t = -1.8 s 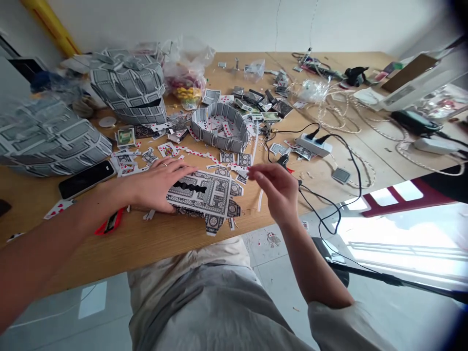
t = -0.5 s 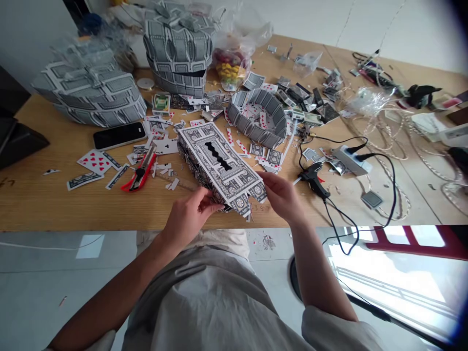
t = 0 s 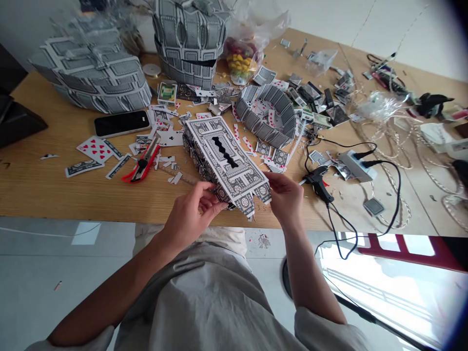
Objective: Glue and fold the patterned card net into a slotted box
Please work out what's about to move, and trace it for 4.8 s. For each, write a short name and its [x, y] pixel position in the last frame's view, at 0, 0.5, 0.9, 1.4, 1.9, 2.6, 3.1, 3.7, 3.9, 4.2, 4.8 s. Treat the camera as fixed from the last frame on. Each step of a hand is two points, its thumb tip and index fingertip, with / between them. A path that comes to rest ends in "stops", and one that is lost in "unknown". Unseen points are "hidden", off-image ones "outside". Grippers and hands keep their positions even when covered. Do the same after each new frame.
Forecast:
patterned playing-card box with slot: [224, 162] [225, 161] [224, 161] [225, 159] [226, 159] [232, 155] [233, 156] [232, 156] [233, 155] [232, 156] [228, 157]
left hand: [226, 206]/[218, 191] [224, 204]/[220, 196] [224, 204]/[218, 196] [217, 203]/[222, 184] [232, 205]/[244, 182] [243, 208]/[247, 179] [239, 205]/[247, 179] [235, 204]/[245, 184] [234, 204]/[247, 185] [224, 207]/[241, 187] [220, 201]/[226, 195]
right hand: [258, 183]/[261, 175] [258, 180]/[263, 174] [257, 181]/[262, 173] [276, 193]/[274, 171] [261, 191]/[262, 172] [264, 190]/[265, 171] [264, 188]/[264, 171] [265, 191]/[265, 172] [252, 201]/[256, 176] [245, 201]/[244, 182] [244, 202]/[247, 179]

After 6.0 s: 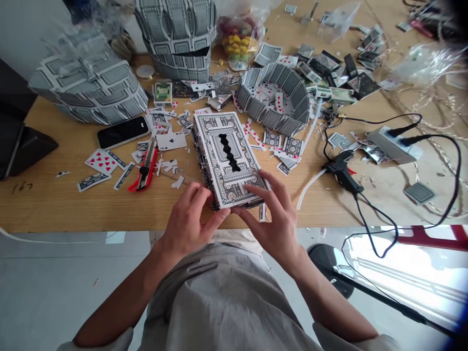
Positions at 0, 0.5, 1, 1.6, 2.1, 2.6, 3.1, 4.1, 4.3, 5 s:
patterned playing-card box with slot: [227, 159] [226, 164] [225, 164] [242, 165] [218, 171] [224, 163] [223, 165] [220, 168] [220, 167] [222, 173]
left hand: [224, 208]/[214, 205] [197, 151]/[188, 142] [201, 147]/[191, 134] [216, 142]/[216, 118] [219, 150]/[209, 124] [224, 201]/[225, 168] [221, 198]/[219, 163] [249, 206]/[253, 175] [256, 211]/[251, 176] [194, 218]/[209, 205]
right hand: [237, 208]/[244, 187] [237, 219]/[259, 168] [232, 216]/[259, 172] [268, 197]/[270, 151] [219, 143]/[229, 119] [227, 201]/[230, 165] [228, 191]/[233, 154] [180, 120]/[190, 128] [187, 125]/[191, 128] [238, 127]/[236, 134]

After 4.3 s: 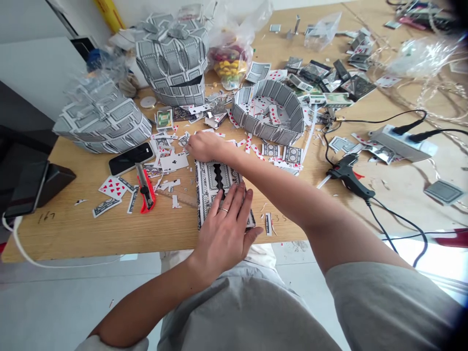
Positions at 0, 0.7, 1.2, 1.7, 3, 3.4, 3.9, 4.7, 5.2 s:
patterned playing-card box with slot: [221, 183] [222, 191] [221, 192] [225, 190] [216, 170] stops
left hand: [259, 227]/[251, 192] [198, 239]/[210, 226] [208, 225]/[184, 194] [186, 199]/[165, 171] [193, 177]/[197, 170] [203, 193]/[206, 194] [197, 194]/[200, 191] [179, 186]/[173, 172] [176, 175]/[176, 161]
right hand: [187, 147]/[191, 148] [233, 145]/[233, 150] [230, 166]/[232, 144] [256, 160]/[257, 153] [244, 173]/[240, 165] [242, 187]/[234, 179] [246, 188]/[240, 177] [258, 172]/[258, 158] [255, 153]/[255, 144]

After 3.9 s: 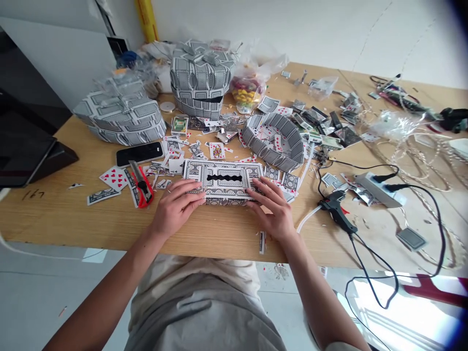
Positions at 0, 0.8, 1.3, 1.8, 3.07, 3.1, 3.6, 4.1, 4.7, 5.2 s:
patterned playing-card box with slot: [224, 182] [223, 181] [224, 182] [223, 182] [227, 154] [227, 155] [221, 161] [223, 164] stops
left hand: [203, 199]/[206, 197] [187, 188]/[184, 174] [187, 177]/[189, 164] [187, 170]/[185, 160] [174, 133]/[186, 136] [172, 134]/[183, 138] [170, 136]/[185, 132] [179, 140]/[191, 139] [185, 141]/[194, 146] [192, 147]/[194, 150]
right hand: [248, 203]/[246, 191] [262, 190]/[263, 177] [263, 172]/[262, 165] [256, 164]/[249, 162] [264, 164]/[255, 168] [263, 164]/[254, 169] [261, 161]/[246, 165] [264, 159]/[247, 166] [269, 156]/[249, 171] [270, 156]/[251, 171]

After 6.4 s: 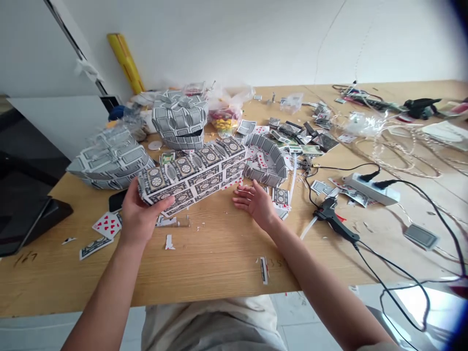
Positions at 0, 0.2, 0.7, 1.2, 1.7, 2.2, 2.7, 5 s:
patterned playing-card box with slot: [193, 174] [170, 166] [109, 158] [171, 169] [166, 106] [171, 97] [168, 99] [235, 136]
left hand: [175, 196]/[157, 180] [161, 197]/[130, 168] [113, 189]/[86, 163] [158, 201]/[156, 183] [155, 138]/[134, 101] [164, 116]/[154, 91] [164, 130]/[151, 104] unknown
right hand: [251, 178]/[241, 189] [241, 185]/[238, 193] [231, 197]/[234, 202] [234, 194]/[237, 200] [231, 195]/[233, 205] [231, 198]/[232, 207] stops

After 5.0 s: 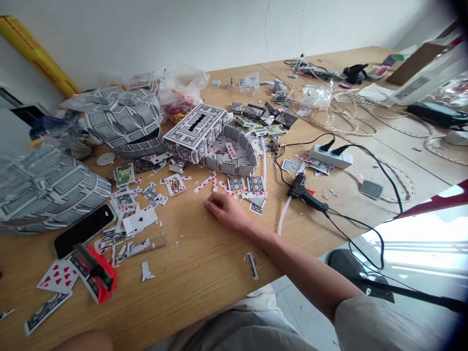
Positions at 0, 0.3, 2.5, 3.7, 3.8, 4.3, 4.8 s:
pile of playing-card scraps: [137, 216] [137, 216] [137, 216] [137, 216] [128, 223] [133, 216] [138, 209]
right hand: [206, 204]/[209, 211] [206, 204]/[209, 210] [207, 205]/[207, 208] [195, 225]/[192, 223] [195, 227]/[191, 223] [197, 226]/[191, 222] [170, 229]/[164, 230]

